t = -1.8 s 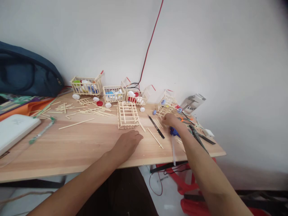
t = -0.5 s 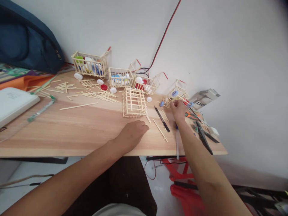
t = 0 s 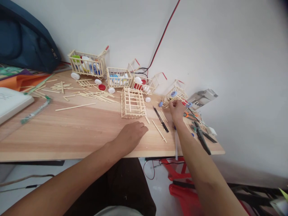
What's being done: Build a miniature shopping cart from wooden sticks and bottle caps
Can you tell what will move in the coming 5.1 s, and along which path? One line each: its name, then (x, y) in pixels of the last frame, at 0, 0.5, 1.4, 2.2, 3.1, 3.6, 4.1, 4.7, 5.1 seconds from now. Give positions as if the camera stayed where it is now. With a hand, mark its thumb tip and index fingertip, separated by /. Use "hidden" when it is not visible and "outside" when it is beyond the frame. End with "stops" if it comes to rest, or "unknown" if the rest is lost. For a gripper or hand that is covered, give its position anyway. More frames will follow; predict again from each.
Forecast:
wooden stick: hidden hidden hidden hidden hidden (132, 129) (107, 122) (94, 112) (96, 114)
short wooden stick: hidden hidden hidden hidden (161, 117) (144, 136) (126, 138) (115, 133) (106, 137)
wooden stick: hidden hidden hidden hidden hidden (135, 125) (121, 125) (105, 126) (105, 126)
short wooden stick: hidden hidden hidden hidden hidden (143, 137) (124, 140) (111, 134) hidden
left hand: (143, 132)/(144, 135) (143, 132)/(144, 136) (143, 132)/(144, 136) (142, 133)/(142, 138) (151, 132)/(153, 125) (133, 136)/(131, 140) (101, 129)/(102, 130) (94, 118)/(94, 121) (93, 120)/(93, 124)
right hand: (171, 103)/(171, 103) (171, 103)/(170, 105) (171, 105)/(171, 106) (169, 114)/(172, 117) (161, 123)/(164, 125) (143, 129)/(145, 130) (124, 131)/(125, 130) (114, 125)/(111, 127) (114, 128)/(111, 128)

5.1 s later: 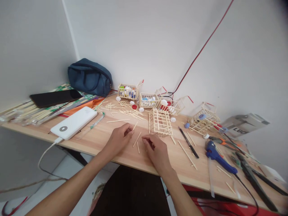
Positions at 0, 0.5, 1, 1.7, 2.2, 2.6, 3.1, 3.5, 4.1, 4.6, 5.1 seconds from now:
blue hot glue gun: (214, 153) (214, 153) (214, 153) (214, 153) (214, 153) (214, 153) (214, 151) (214, 151) (225, 150) (249, 153) (260, 156)
wooden stick: (134, 127) (131, 127) (140, 141) (139, 142) (138, 135) (122, 127) (121, 128) (121, 128) (121, 128) (121, 128) (127, 129)
short wooden stick: (138, 148) (138, 144) (154, 133) (147, 139) (147, 137) (133, 130) (133, 131) (133, 131) (133, 131) (133, 131) (137, 133)
left hand: (132, 131)/(132, 134) (131, 131)/(131, 133) (141, 144)/(144, 137) (144, 137)/(142, 139) (146, 138)/(141, 137) (131, 131)/(128, 130) (131, 132)/(128, 131) (130, 132)/(127, 132) (130, 132)/(127, 132) (131, 132)/(128, 131) (136, 134)/(133, 132)
right hand: (145, 141)/(142, 141) (140, 148)/(141, 151) (159, 132)/(158, 131) (152, 136)/(150, 136) (163, 145)/(162, 139) (224, 167)/(223, 163) (222, 163)/(222, 158) (222, 162)/(222, 158) (225, 157)/(227, 150) (235, 154)/(232, 154) (253, 158)/(245, 162)

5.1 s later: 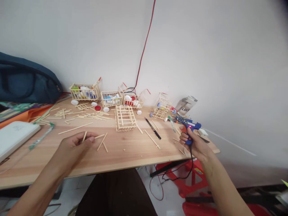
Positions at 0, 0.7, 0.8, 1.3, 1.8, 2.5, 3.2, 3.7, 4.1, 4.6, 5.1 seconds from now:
blue hot glue gun: (189, 125) (192, 128) (193, 128) (192, 127) (207, 124) (205, 111) (227, 124) (183, 136) (146, 137) (146, 133) (152, 133)
wooden stick: (85, 136) (158, 127) (156, 127) (145, 123) (152, 126) (146, 132) (131, 133) (115, 141) (114, 144) (107, 139) (112, 139)
short wooden stick: (99, 136) (169, 129) (167, 127) (156, 119) (162, 126) (156, 129) (143, 138) (129, 144) (129, 146) (132, 142) (135, 140)
clear and green plastic wrapper: (173, 124) (168, 122) (167, 121) (163, 128) (170, 134) hidden hidden hidden hidden hidden hidden
left hand: (97, 138)/(96, 137) (170, 126)/(166, 130) (166, 125)/(163, 128) (153, 116)/(152, 119) (158, 120)/(158, 124) (154, 127)/(155, 130) (141, 135)/(138, 138) (127, 143)/(125, 143) (126, 146)/(124, 145) (111, 139)/(116, 138) (112, 141)/(113, 143)
right hand: (187, 128)/(185, 132) (187, 132)/(185, 137) (188, 132)/(186, 139) (186, 131)/(180, 136) (204, 125)/(194, 126) (199, 108)/(199, 113) (211, 126)/(209, 124) (173, 140)/(171, 139) (133, 145)/(135, 142) (138, 137)/(141, 136) (147, 138)/(146, 141)

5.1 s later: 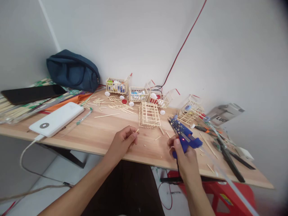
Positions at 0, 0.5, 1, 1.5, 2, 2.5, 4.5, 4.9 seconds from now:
blue hot glue gun: (184, 135) (162, 144) (161, 145) (162, 145) (162, 146) (161, 147) (162, 146) (182, 146)
right hand: (173, 139)/(170, 142) (155, 152)/(151, 163) (156, 151)/(152, 165) (156, 150)/(153, 165) (150, 152)/(151, 160) (149, 152)/(152, 162) (151, 153)/(154, 165) unknown

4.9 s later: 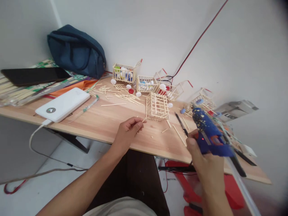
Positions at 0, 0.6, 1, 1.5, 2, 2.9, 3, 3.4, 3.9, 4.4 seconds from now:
blue hot glue gun: (191, 140) (207, 140) (204, 137) stops
short wooden stick: (165, 130) (165, 130) (165, 130) (165, 130) (168, 130) (159, 122) (156, 122) (152, 122) (151, 123) (150, 123)

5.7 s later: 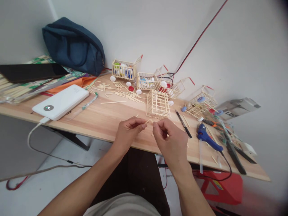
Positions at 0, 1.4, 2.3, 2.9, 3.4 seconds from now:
right hand: (156, 126)/(158, 134) (157, 126)/(160, 136) (158, 122)/(159, 132) (157, 125)/(156, 121) (156, 124)/(153, 123)

